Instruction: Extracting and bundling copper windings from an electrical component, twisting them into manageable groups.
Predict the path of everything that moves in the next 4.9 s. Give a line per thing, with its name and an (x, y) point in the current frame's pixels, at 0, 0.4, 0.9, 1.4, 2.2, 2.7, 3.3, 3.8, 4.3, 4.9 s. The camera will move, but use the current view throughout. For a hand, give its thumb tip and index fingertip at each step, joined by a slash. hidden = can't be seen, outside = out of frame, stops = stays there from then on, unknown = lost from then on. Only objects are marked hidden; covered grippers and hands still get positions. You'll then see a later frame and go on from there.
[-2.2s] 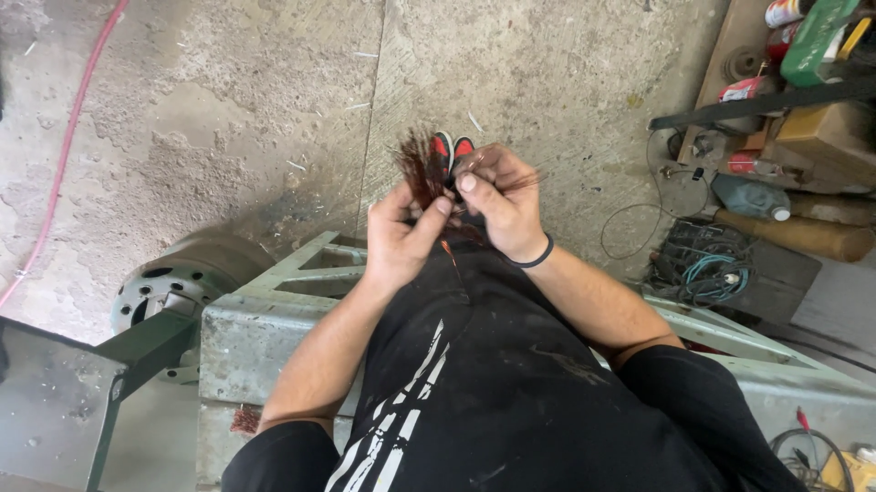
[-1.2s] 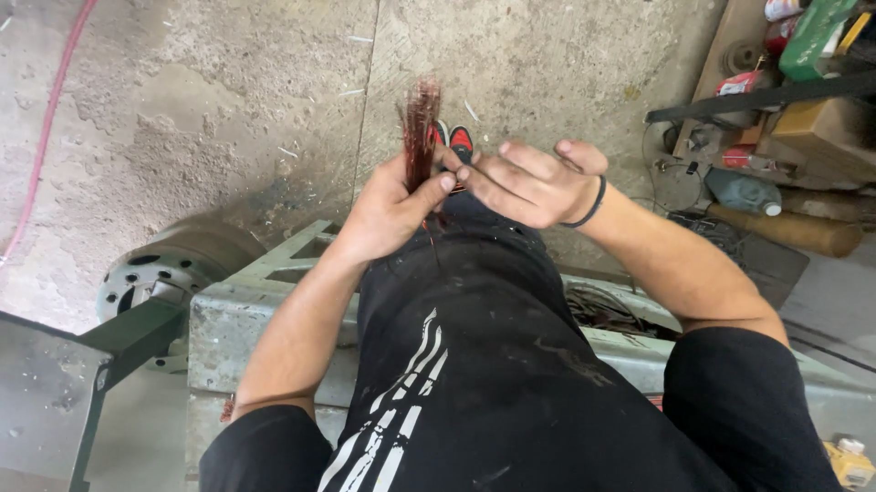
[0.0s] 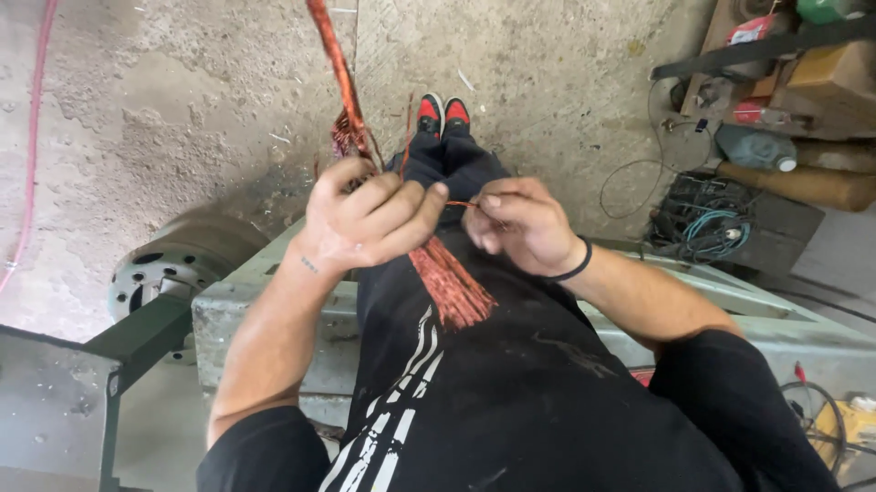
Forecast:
bundle of copper winding wires: (382, 198) (388, 185) (398, 170) (395, 175) (386, 187) (409, 197) (416, 193) (405, 194) (415, 195) (417, 196)
left hand: (434, 195)/(438, 192) (446, 186)/(450, 182) (441, 233)/(455, 178) (445, 191)/(448, 172) (400, 169)/(412, 181) (443, 193)/(442, 196) (446, 192)/(445, 190) (426, 183)/(436, 181) (436, 187)/(434, 176) (438, 183)/(437, 162)
right hand: (488, 206)/(489, 235) (496, 198)/(502, 209) (502, 194)/(503, 219) (498, 195)/(486, 222) (474, 238)/(474, 256) (443, 181)/(452, 172) (444, 169)/(445, 152) (443, 166)/(445, 162) (442, 164)/(442, 152) (458, 147)/(457, 137)

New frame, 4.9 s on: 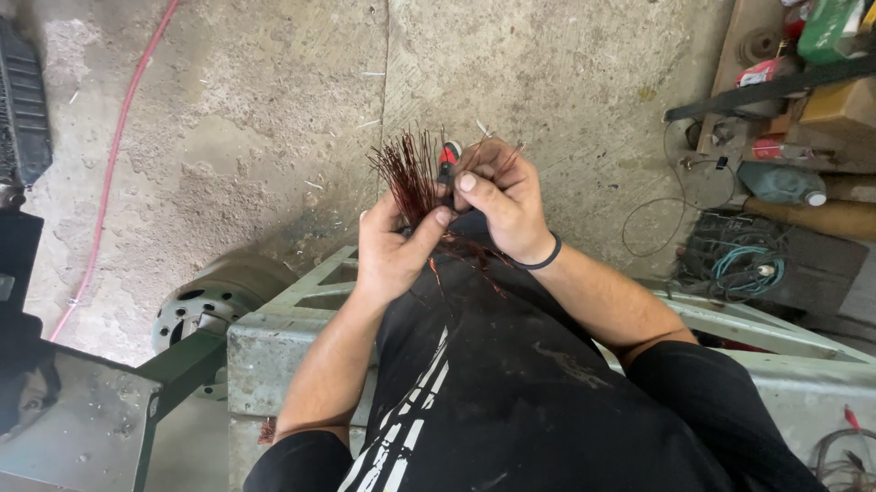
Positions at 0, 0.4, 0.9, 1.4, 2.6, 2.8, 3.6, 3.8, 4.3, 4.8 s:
bundle of copper winding wires: (426, 219) (422, 218) (421, 220) (421, 220) (415, 218) (416, 219) (407, 218) (408, 241) (391, 233) (405, 226)
left hand: (444, 207)/(443, 189) (441, 208)/(439, 194) (444, 208)/(442, 197) (440, 209)/(441, 203) (424, 200)/(433, 204) (427, 211)/(433, 211) (440, 217)/(452, 202) (453, 254)/(453, 242) (438, 243)/(443, 234) (446, 233)/(450, 224)
right hand: (460, 176)/(461, 169) (474, 191)/(471, 156) (479, 185)/(473, 189) (441, 196)/(449, 188) (445, 191)/(450, 189) (456, 191)/(453, 186) (474, 211)/(474, 216) (479, 250)/(496, 270) (486, 243)/(490, 270) (506, 231)/(526, 269)

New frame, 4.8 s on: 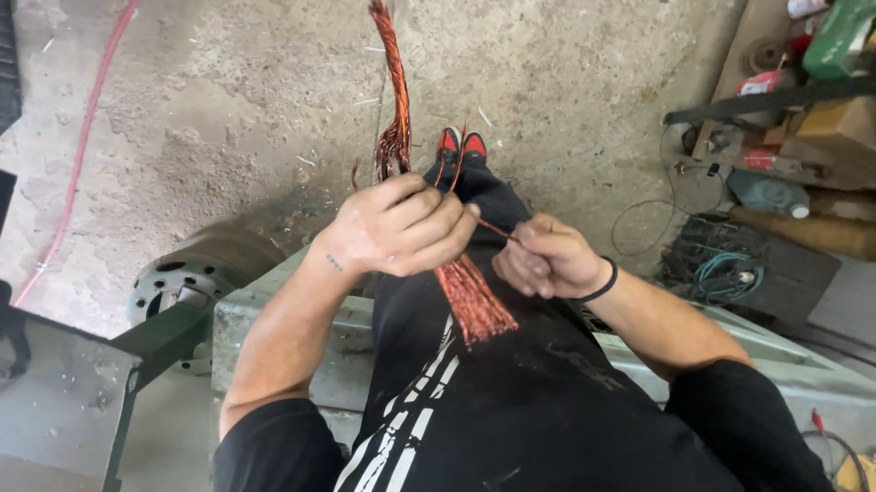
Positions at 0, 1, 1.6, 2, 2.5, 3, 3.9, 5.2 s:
bundle of copper winding wires: (422, 212) (418, 192) (413, 193) (441, 203) (444, 201) (433, 199) (435, 200) (428, 198)
left hand: (470, 223)/(473, 213) (454, 191)/(443, 183) (429, 184)/(430, 176) (463, 199)/(460, 179) (458, 195)/(460, 185) (452, 194)/(452, 185) (453, 197)/(454, 194) (445, 190)/(447, 188)
right hand: (522, 224)/(539, 265) (529, 219)/(521, 242) (509, 215)/(500, 218) (455, 182)/(467, 179) (467, 177)/(474, 184) (480, 182)/(470, 137) (466, 175)/(471, 173) (468, 173)/(473, 161)

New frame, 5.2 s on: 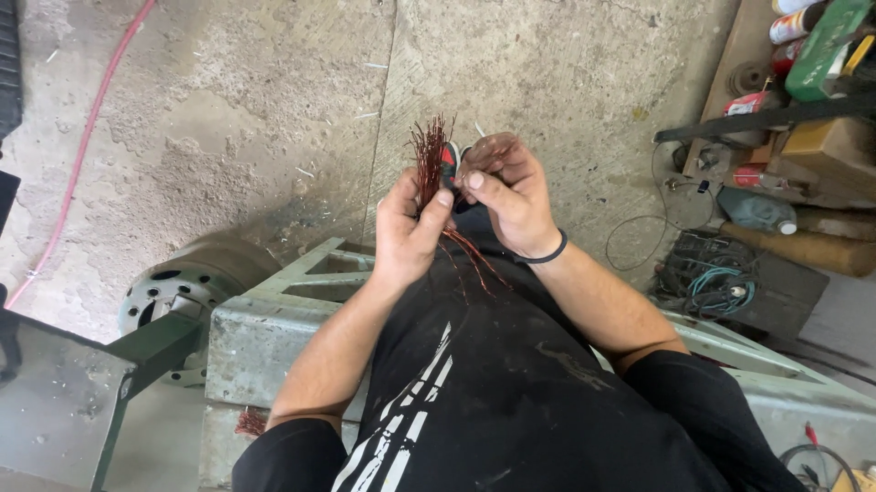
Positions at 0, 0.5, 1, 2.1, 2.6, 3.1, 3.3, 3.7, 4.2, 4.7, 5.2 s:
left hand: (447, 192)/(449, 192) (444, 192)/(450, 195) (465, 201)/(464, 204) (469, 199)/(470, 209) (455, 194)/(466, 202) (466, 202)/(473, 213) (461, 199)/(473, 204) (455, 202)/(460, 177) (453, 194)/(453, 186) (453, 194)/(454, 192) (434, 189)/(432, 195)
right hand: (470, 177)/(474, 166) (482, 187)/(481, 173) (458, 181)/(463, 171) (468, 170)/(470, 162) (500, 174)/(498, 162) (467, 165)/(467, 157) (476, 158)/(471, 159) (482, 159)/(480, 164) (480, 168)/(472, 164) (468, 178)/(464, 175) (470, 189)/(463, 195)

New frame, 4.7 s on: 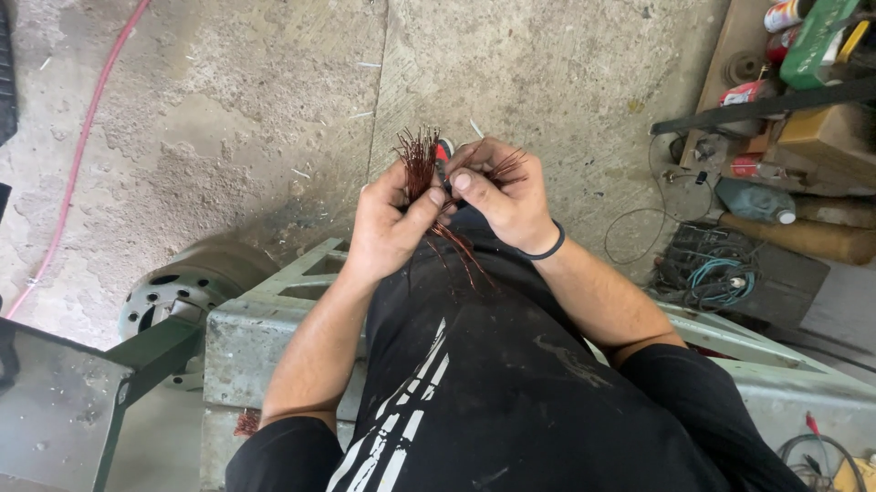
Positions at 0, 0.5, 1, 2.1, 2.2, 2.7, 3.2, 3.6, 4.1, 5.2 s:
bundle of copper winding wires: (420, 200) (406, 206) (388, 205) (452, 212) (443, 216) (431, 216) (417, 220) (424, 220) (422, 224) (382, 169)
left hand: (441, 190)/(442, 189) (422, 186)/(421, 192) (421, 184)/(423, 172) (484, 219)/(498, 212) (487, 224)/(496, 218) (472, 235)/(483, 225) (458, 227)/(467, 224) (468, 228)/(479, 225) (465, 229)/(474, 225) (384, 146)/(393, 141)
right hand: (455, 174)/(452, 171) (457, 185)/(452, 191) (470, 200)/(484, 168) (514, 212)/(511, 214) (504, 224)/(505, 235) (520, 231)/(515, 221) (498, 243)/(515, 198) (514, 229)/(520, 237) (514, 230)/(519, 240) (464, 249)/(463, 265)

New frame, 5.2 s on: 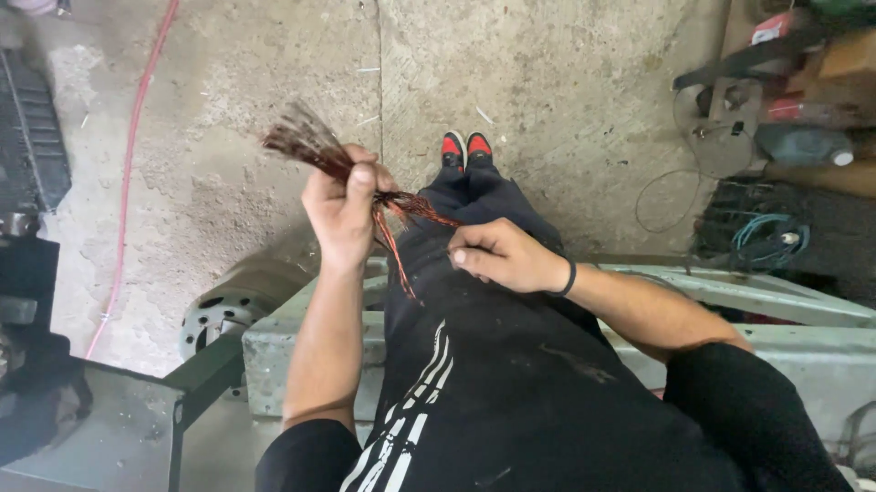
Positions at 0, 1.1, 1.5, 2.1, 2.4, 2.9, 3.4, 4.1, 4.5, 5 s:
bundle of copper winding wires: (363, 189) (419, 202) (416, 201) (416, 202) (415, 207) (417, 207) (406, 199) (411, 194) (415, 198) (419, 200)
left hand: (358, 167)/(369, 159) (439, 193)/(436, 185) (434, 189)/(434, 185) (429, 191)/(431, 184) (433, 194)/(431, 187) (434, 195)/(431, 185) (418, 187)/(418, 181) (421, 183)/(430, 178) (427, 189)/(429, 179) (428, 191)/(428, 180)
right hand: (456, 254)/(459, 268) (455, 167)/(458, 172) (451, 167)/(457, 168) (445, 173)/(462, 177) (449, 176)/(464, 167) (449, 171)/(453, 169) (522, 142)/(463, 163) (464, 157)/(450, 159) (430, 177)/(428, 164) (442, 168)/(448, 167)

